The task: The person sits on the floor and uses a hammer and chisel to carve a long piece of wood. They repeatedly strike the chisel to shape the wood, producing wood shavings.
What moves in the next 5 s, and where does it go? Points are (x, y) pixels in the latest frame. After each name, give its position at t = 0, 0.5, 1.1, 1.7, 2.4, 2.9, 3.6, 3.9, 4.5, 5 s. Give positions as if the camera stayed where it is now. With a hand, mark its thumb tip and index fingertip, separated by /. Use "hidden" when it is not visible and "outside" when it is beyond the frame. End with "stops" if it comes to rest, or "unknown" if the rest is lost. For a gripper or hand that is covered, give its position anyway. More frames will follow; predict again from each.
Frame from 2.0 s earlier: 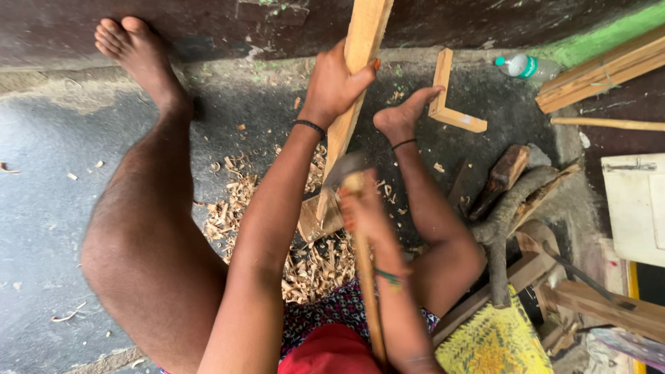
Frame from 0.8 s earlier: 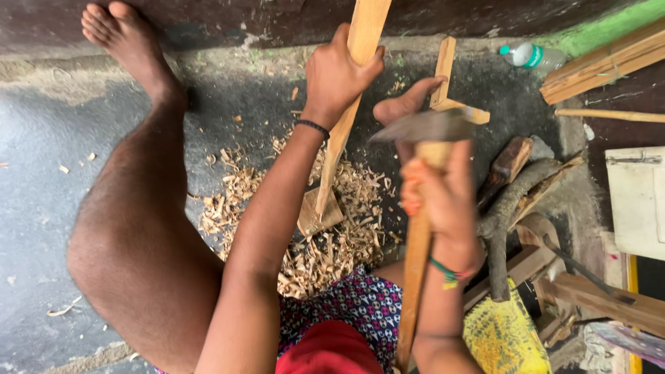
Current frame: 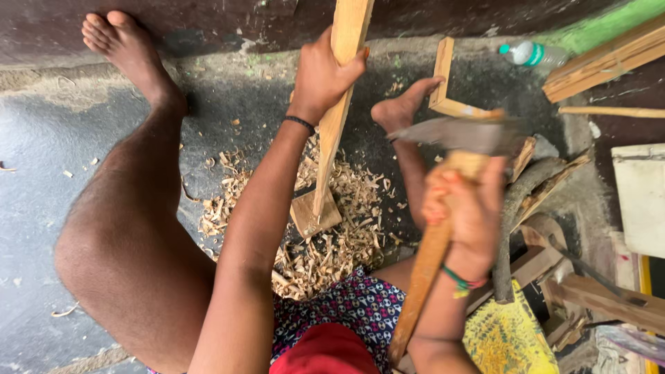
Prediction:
long tapered piece of wood: (337, 107) (335, 111) (337, 99) (333, 109) (334, 105) (335, 101) (333, 106) (332, 110) (332, 110) (328, 121)
wooden-handled adze hammer: (442, 218) (352, 248) (360, 225) (388, 218) (427, 208) (419, 208) (389, 219) (400, 217) (420, 216) (406, 229)
left hand: (364, 52)/(350, 32) (367, 54)/(351, 36) (356, 59)/(350, 42) (357, 58)/(349, 52) (354, 59)/(348, 50) (355, 60)/(348, 54) (353, 63)/(347, 52) (354, 59)/(347, 53) (354, 63)/(349, 64) (349, 54)/(348, 53)
right hand: (446, 175)/(494, 125) (333, 215)/(341, 193) (340, 184)/(360, 156) (382, 160)/(382, 184) (424, 165)/(448, 127) (411, 160)/(437, 118) (372, 177)/(393, 136) (388, 171)/(392, 168) (420, 171)/(447, 129) (399, 192)/(426, 145)

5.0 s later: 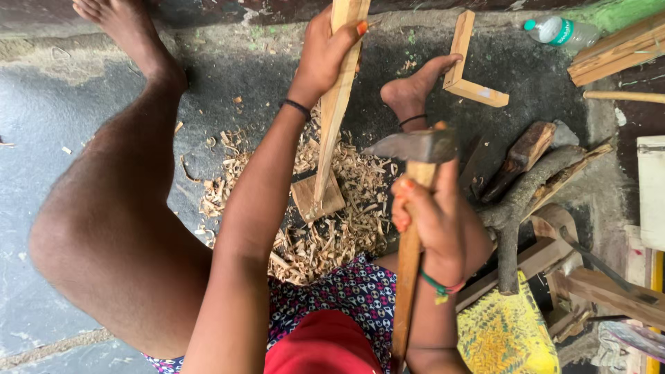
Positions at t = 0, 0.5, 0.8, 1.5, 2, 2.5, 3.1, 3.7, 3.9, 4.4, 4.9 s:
wooden-handled adze hammer: (412, 220) (359, 215) (395, 218) (395, 221) (389, 224) (345, 243) (361, 239) (347, 243) (346, 243) (349, 247) (413, 215)
left hand: (360, 27)/(359, 27) (365, 13)/(362, 13) (373, 23)/(356, 5) (365, 24)/(356, 17) (362, 20)/(360, 13) (369, 27)/(365, 16) (363, 33)/(354, 23) (383, 50)/(352, 21) (350, 48)/(342, 15) (356, 38)/(344, 13) (374, 42)/(357, 14)
right hand: (406, 181)/(439, 131) (346, 186)/(365, 160) (389, 176)/(410, 143) (390, 178)/(409, 145) (382, 179)/(398, 153) (327, 212)/(334, 185) (339, 208)/(349, 181) (336, 210)/(348, 186) (328, 209)/(345, 180) (326, 214)/(336, 178) (404, 173)/(435, 126)

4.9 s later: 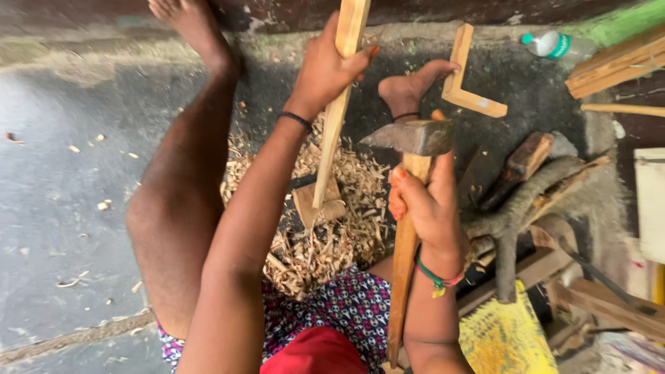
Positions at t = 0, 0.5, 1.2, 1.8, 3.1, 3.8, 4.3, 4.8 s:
wooden-handled adze hammer: (407, 216) (394, 214) (392, 212) (365, 234) (368, 224) (364, 227) (421, 209) (358, 225)
left hand: (371, 51)/(356, 25) (371, 53)/(350, 27) (368, 52)/(346, 27) (371, 55)/(347, 23) (367, 53)/(348, 27) (368, 50)/(347, 24) (370, 51)/(351, 25) (361, 52)/(339, 26)
right hand: (398, 174)/(429, 130) (384, 164)/(400, 139) (377, 158)/(388, 143) (345, 185)/(356, 165) (358, 179)/(364, 168) (340, 184)/(340, 179) (422, 168)/(461, 128) (344, 187)/(357, 162)

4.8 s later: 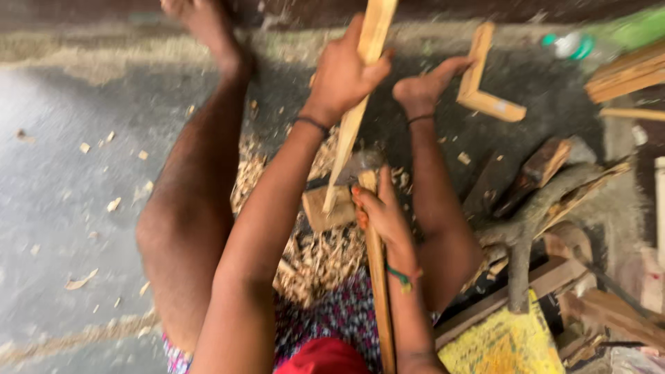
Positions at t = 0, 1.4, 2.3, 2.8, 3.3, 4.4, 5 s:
long tapered piece of wood: (354, 109) (367, 100) (364, 98) (361, 108) (361, 109) (363, 72) (355, 113)
wooden-handled adze hammer: (373, 234) (358, 249) (383, 230) (365, 237) (415, 233) (354, 233) (375, 243)
left hand: (389, 58)/(368, 29) (398, 61)/(381, 28) (396, 52)/(378, 15) (395, 56)/(377, 26) (391, 58)/(379, 33) (385, 57)/(378, 37) (391, 58)/(384, 28)
right hand: (360, 194)/(375, 168) (341, 210)/(354, 186) (368, 188)/(391, 156) (357, 201)/(373, 177) (407, 197)/(432, 156) (342, 197)/(364, 173) (365, 200)/(377, 173)

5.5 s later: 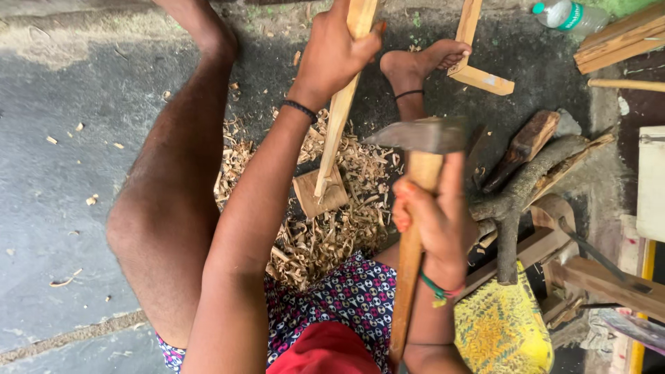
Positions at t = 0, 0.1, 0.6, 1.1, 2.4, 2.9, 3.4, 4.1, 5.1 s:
long tapered piece of wood: (342, 100) (340, 100) (340, 99) (341, 97) (333, 124) (331, 118) stops
wooden-handled adze hammer: (414, 216) (414, 214) (372, 228) (350, 230) (403, 258) (360, 241) (380, 241) (393, 240) (350, 246)
left hand: (377, 34)/(361, 3) (378, 30)/(361, 4) (373, 29)/(357, 0) (375, 30)/outside (358, 41)/(356, 38) (356, 43)/(343, 35) (359, 47)/(346, 21) (357, 44)/(348, 39) (359, 35)/(353, 36)
right hand: (407, 185)/(438, 134) (411, 185)/(442, 133) (357, 195)/(368, 165) (337, 203)/(348, 175) (394, 222)/(410, 187) (344, 205)/(359, 172) (361, 199)/(367, 174) (384, 210)/(414, 168) (336, 222)/(351, 193)

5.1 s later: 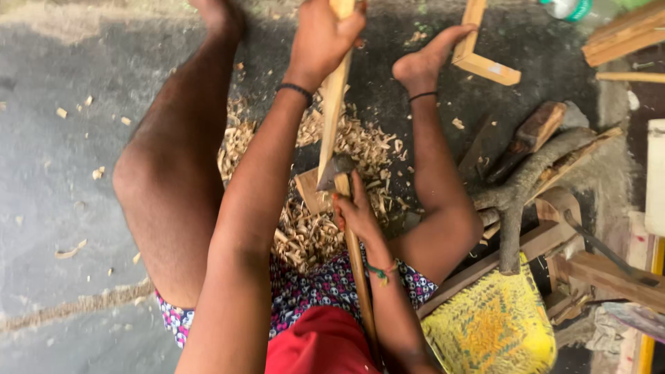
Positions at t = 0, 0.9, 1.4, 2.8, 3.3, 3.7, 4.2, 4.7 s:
long tapered piece of wood: (334, 93) (338, 79) (334, 70) (336, 100) (337, 105) (335, 106) (339, 97) (335, 99)
wooden-handled adze hammer: (350, 229) (350, 236) (356, 241) (363, 242) (358, 231) (377, 226) (354, 226) (355, 234)
left hand: (363, 9)/(357, 12) (359, 15)/outside (356, 25)/(346, 15) (356, 15)/(360, 23) (363, 19)/(359, 28) (361, 22)/(356, 32) (369, 10)/(360, 6) (364, 12)/(354, 18)
right hand: (336, 204)/(352, 176) (333, 208)/(348, 175) (344, 213)/(356, 178) (348, 211)/(363, 176) (341, 199)/(347, 168) (364, 191)/(375, 160) (341, 200)/(360, 170) (340, 200)/(351, 173)

